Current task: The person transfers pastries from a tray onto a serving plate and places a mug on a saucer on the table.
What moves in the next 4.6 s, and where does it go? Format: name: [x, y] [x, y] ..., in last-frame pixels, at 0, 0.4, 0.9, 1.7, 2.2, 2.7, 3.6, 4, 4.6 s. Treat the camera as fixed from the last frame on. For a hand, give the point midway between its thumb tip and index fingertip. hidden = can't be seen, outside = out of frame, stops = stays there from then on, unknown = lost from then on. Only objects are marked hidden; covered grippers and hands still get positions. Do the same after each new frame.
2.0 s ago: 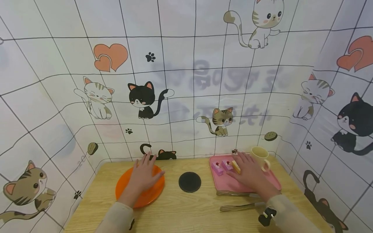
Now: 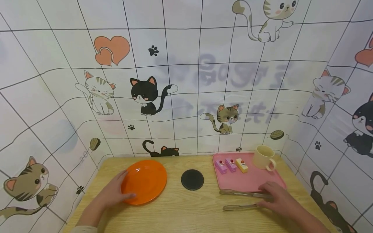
metal tongs: [249, 200] [249, 200] [249, 200] [248, 200] [247, 200] [245, 192] [242, 180] [240, 177] [238, 176]
right hand: [258, 198] [260, 201] [259, 202] [259, 203] [258, 205] [255, 199] [253, 188] [250, 186] [248, 186]

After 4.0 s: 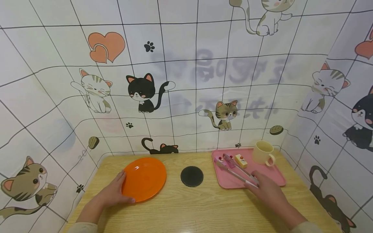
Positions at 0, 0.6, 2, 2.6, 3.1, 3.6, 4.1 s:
metal tongs: [240, 173] [238, 173] [236, 172] [236, 171] [234, 170] [228, 169] [219, 169]
pink cake slice with a cherry: [220, 162] [220, 162] [221, 162] [221, 160] [218, 159] [211, 159] [202, 160]
right hand: [249, 182] [247, 182] [251, 185] [248, 181] [246, 182] [240, 181] [230, 178]

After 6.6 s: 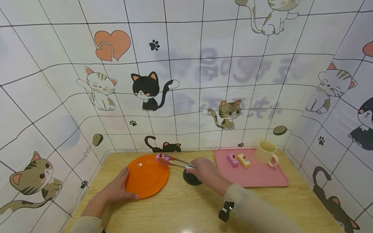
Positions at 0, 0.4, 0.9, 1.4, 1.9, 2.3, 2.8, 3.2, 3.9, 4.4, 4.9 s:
metal tongs: [178, 163] [173, 163] [169, 163] [166, 162] [164, 165] [164, 165] [166, 165] [169, 164] [181, 163] [199, 159] [218, 161]
pink cake slice with a cherry: [162, 159] [158, 161] [154, 161] [151, 161] [151, 164] stops
right hand: [191, 172] [186, 173] [182, 171] [178, 168] [176, 171] [176, 172] [177, 170] [181, 169] [193, 170] [210, 167] [227, 165]

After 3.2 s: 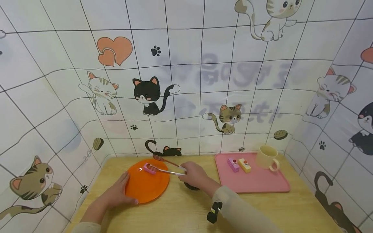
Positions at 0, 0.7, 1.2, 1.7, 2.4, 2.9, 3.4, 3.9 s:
metal tongs: [169, 168] [182, 168] [199, 163] [219, 165] [234, 169] [246, 171] [249, 173] [249, 176]
right hand: [182, 173] [193, 174] [211, 171] [228, 170] [243, 178] [255, 181] [258, 183] [259, 185]

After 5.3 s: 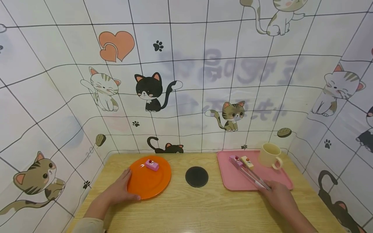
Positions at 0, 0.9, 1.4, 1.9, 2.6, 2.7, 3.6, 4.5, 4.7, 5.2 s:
metal tongs: [251, 175] [246, 174] [239, 172] [232, 172] [221, 173] [219, 173] [203, 176] [191, 176] [188, 176] [183, 177]
pink cake slice with a cherry: [236, 162] [230, 160] [224, 159] [216, 159] [205, 162] [202, 163] [185, 166] [173, 167] [170, 168] [165, 169]
right hand: [262, 184] [258, 186] [252, 184] [244, 183] [232, 186] [229, 186] [214, 184] [202, 184] [200, 184] [194, 184]

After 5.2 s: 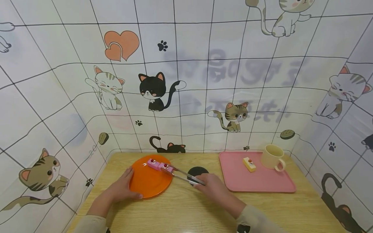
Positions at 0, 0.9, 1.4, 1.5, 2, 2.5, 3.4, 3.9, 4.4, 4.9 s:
metal tongs: [185, 177] [174, 174] [168, 174] [167, 173] [165, 173] [165, 173] [175, 171] [193, 171] [210, 170] [227, 170]
pink cake slice with a cherry: [167, 168] [156, 168] [152, 167] [151, 167] [149, 170] stops
right hand: [195, 184] [186, 183] [182, 183] [181, 182] [178, 181] [178, 181] [190, 181] [206, 182] [223, 183] [238, 184]

